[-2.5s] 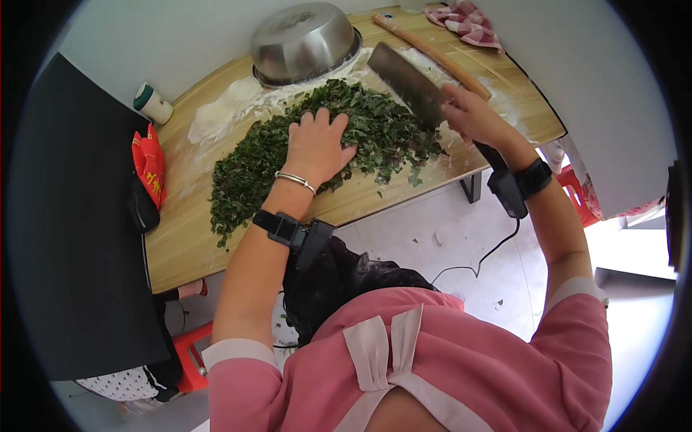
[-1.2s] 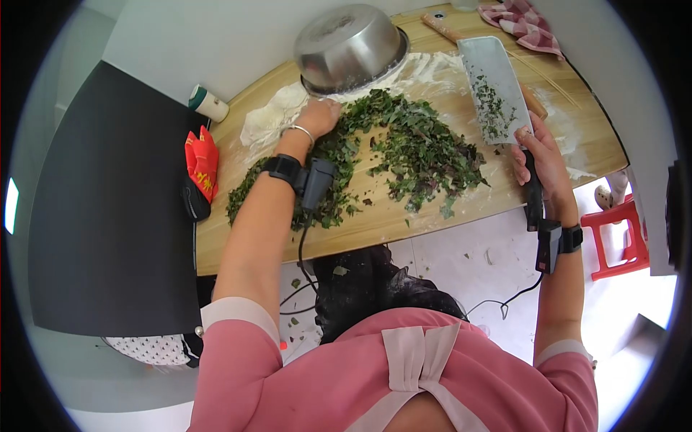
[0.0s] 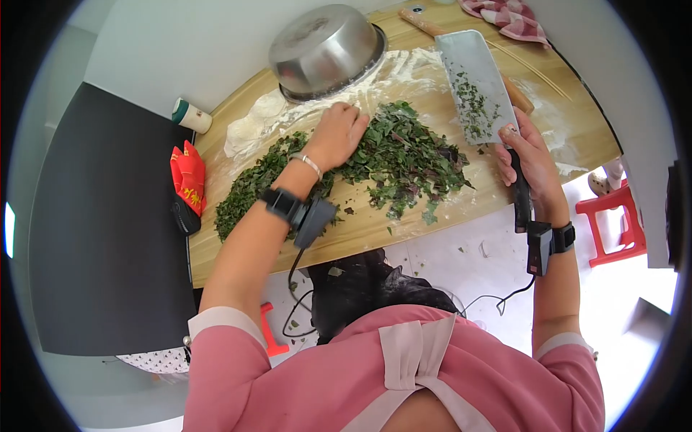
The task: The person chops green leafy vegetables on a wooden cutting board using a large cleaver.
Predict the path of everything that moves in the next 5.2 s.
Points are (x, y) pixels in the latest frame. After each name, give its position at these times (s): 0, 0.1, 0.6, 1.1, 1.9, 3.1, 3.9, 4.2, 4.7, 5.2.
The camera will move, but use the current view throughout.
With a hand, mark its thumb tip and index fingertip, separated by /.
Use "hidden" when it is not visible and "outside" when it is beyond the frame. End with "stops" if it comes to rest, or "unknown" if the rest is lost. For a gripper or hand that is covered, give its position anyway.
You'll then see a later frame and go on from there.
large steel cleaver with black handle: (480, 98) (480, 99) (482, 97) (490, 96) (510, 90) (501, 94) (500, 91) (499, 92) (490, 95) (364, 152)
pile of chopped leafy greens: (351, 160) (352, 160) (326, 180) (307, 188) (304, 190) (275, 200) (301, 185) (293, 189) (279, 202) (267, 203)
left hand: (365, 123)/(358, 114) (374, 126)/(370, 120) (394, 147)/(390, 142) (456, 172)/(457, 143) (487, 201)/(481, 152) (362, 176)/(357, 148) (311, 134)/(307, 136) (347, 116)/(333, 121) (366, 169)/(346, 139) (356, 163)/(348, 156)
right hand: (503, 126)/(491, 109) (504, 126)/(490, 110) (500, 129)/(491, 111) (505, 127)/(500, 111) (523, 123)/(520, 118) (515, 123)/(514, 118) (514, 126)/(506, 101) (512, 121)/(507, 106) (503, 127)/(497, 100) (405, 169)/(405, 159)

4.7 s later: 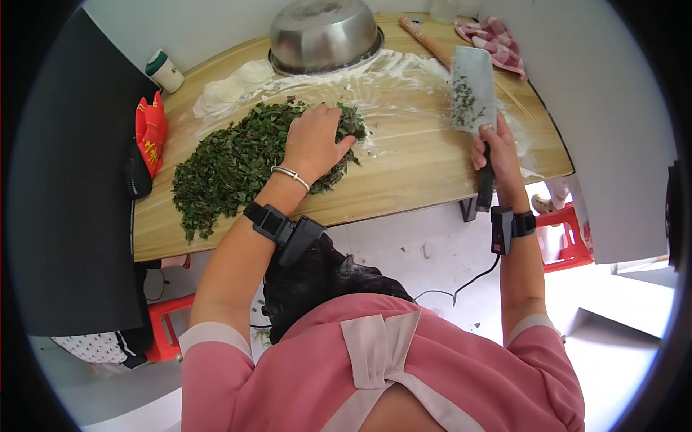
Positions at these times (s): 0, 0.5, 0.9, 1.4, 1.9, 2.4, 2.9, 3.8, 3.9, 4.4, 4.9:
large steel cleaver with black handle: (475, 102) (364, 122) (343, 123) (349, 133) (357, 107) (374, 110) (346, 136) (336, 123) (337, 123) (324, 139) (331, 128)
pile of chopped leafy greens: (262, 160) (248, 160) (246, 162) (240, 165) (242, 166) (263, 164) (254, 167) (243, 173) stops
left hand: (352, 144)/(338, 113) (344, 136)/(338, 128) (341, 138)/(337, 133) (334, 140)/(333, 133) (316, 116)/(305, 105) (309, 106)/(302, 116) (320, 146)/(318, 132) (330, 175)/(320, 139) (325, 162)/(319, 134) (303, 151)/(300, 136) (298, 155)/(297, 144)
right hand: (482, 128)/(478, 108) (403, 143)/(402, 134) (378, 144)/(379, 135) (381, 145)/(385, 139) (386, 129)/(393, 126) (404, 132)/(411, 123) (383, 156)/(383, 143) (364, 148)/(368, 134) (366, 147)/(371, 134) (362, 162)/(364, 149) (358, 150)/(361, 141)

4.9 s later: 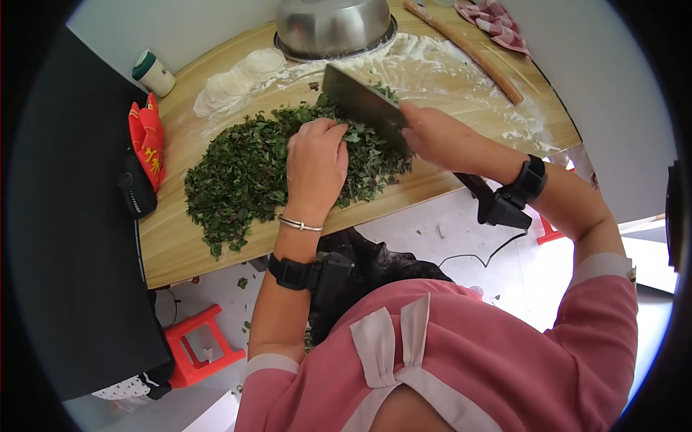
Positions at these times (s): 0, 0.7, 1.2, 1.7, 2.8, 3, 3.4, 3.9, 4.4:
large steel cleaver with black handle: (376, 112) (340, 125) hidden hidden (305, 81) (302, 109) (327, 122) (337, 129) (318, 118)
pile of chopped leafy greens: (287, 162) (283, 161) (294, 160) (275, 176) (281, 171) (279, 175) (276, 170) (279, 167) (279, 164)
left hand: (343, 143)/(342, 131) (336, 144)/(332, 137) (284, 98)/(275, 103) (355, 132)/(324, 123) (330, 142)/(330, 137) (327, 141)/(327, 137) (325, 140)/(324, 137) (320, 149)/(321, 141) (319, 149)/(319, 142)
right hand: (408, 134)/(408, 125) (376, 144)/(377, 133) (398, 141)/(401, 131) (398, 143)/(404, 135) (399, 145)/(402, 128) (393, 148)/(388, 132) (369, 139)/(374, 132) (381, 132)/(375, 122) (348, 133)/(349, 126)

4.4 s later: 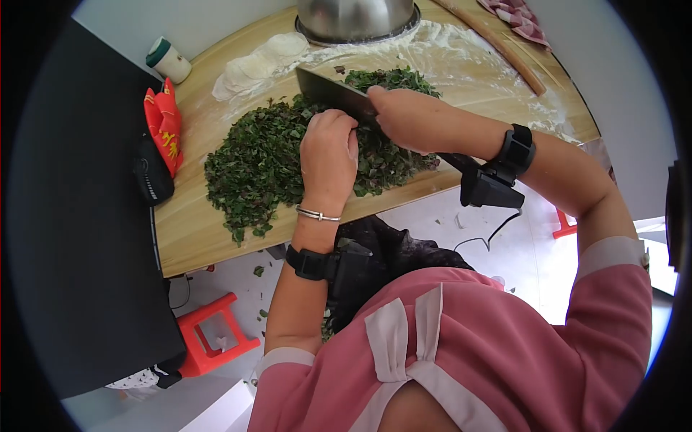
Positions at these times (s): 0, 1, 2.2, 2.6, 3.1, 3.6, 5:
large steel cleaver with black handle: (349, 100) (355, 104) (428, 61) (482, 82) (486, 78) (487, 77) (494, 74)
pile of chopped leafy greens: (308, 146) (310, 146) (333, 138) (349, 128) (367, 119) (366, 123) (353, 127)
left hand: (350, 132)/(351, 125) (346, 136)/(345, 130) (399, 150)/(389, 119) (406, 114)/(413, 74) (410, 92)/(412, 83) (417, 94)/(427, 78) (370, 77)/(371, 70)
right hand: (380, 116)/(381, 109) (382, 118)/(385, 114) (456, 78)/(451, 74) (499, 97)/(490, 95) (502, 94)/(490, 87) (502, 94)/(490, 88) (504, 92)/(498, 90)

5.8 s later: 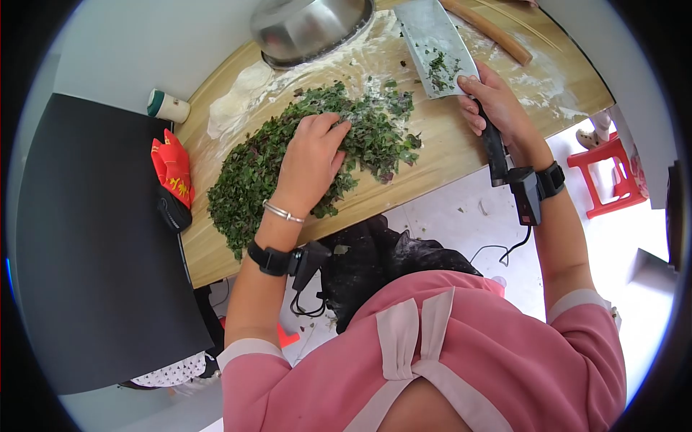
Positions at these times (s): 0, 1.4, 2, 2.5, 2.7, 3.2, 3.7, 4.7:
large steel cleaver with black handle: (441, 58) (310, 130) (310, 121) (297, 133) (310, 125) (305, 142) (316, 114) (322, 140)
pile of chopped leafy greens: (305, 153) (271, 179) (269, 182) (269, 180) (269, 179) stops
left hand: (340, 153)/(346, 125) (307, 152)/(303, 149) (301, 160)/(299, 149) (303, 159)/(300, 148) (301, 164)/(299, 150) (302, 162)/(299, 151) (309, 148)/(308, 139) (311, 157)/(310, 148)
right hand: (457, 75)/(450, 71) (365, 138)/(357, 126) (351, 129)/(349, 119) (338, 144)/(335, 133) (342, 135)/(342, 120) (351, 154)/(351, 139) (352, 127)/(354, 113) (364, 149)/(363, 137)

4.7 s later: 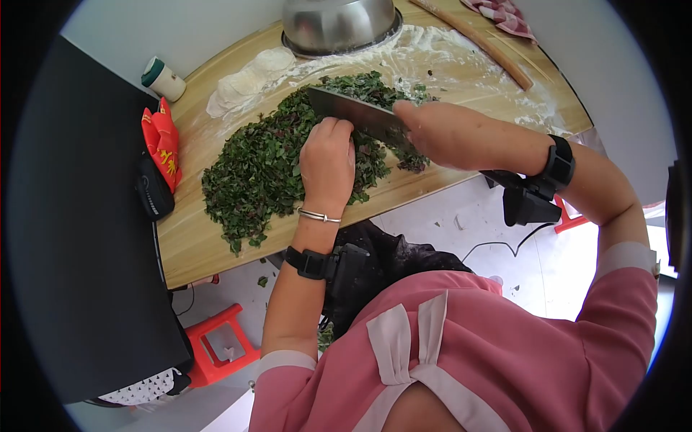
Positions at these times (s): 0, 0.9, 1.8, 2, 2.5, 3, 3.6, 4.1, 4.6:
large steel cleaver with black handle: (371, 121) (373, 120) (406, 90) (440, 81) (442, 80) (441, 80) (442, 78) (441, 79) (387, 97)
pile of chopped leafy greens: (303, 153) (303, 152) (326, 149) (331, 144) (333, 138) (340, 133) (333, 136) (332, 140) (311, 153)
left hand: (347, 139)/(349, 130) (344, 141)/(346, 136) (299, 133)/(298, 122) (290, 155)/(278, 137) (360, 162)/(330, 129) (316, 126)/(305, 115) (316, 118)/(296, 92) (333, 132)/(321, 107) (337, 154)/(337, 134)
right hand: (413, 135)/(412, 124) (411, 131)/(413, 123) (435, 99)/(424, 98) (461, 93)/(452, 88) (464, 95)/(450, 86) (462, 95)/(447, 81) (463, 96)/(449, 88) (462, 96)/(448, 88) (431, 117)/(421, 94)

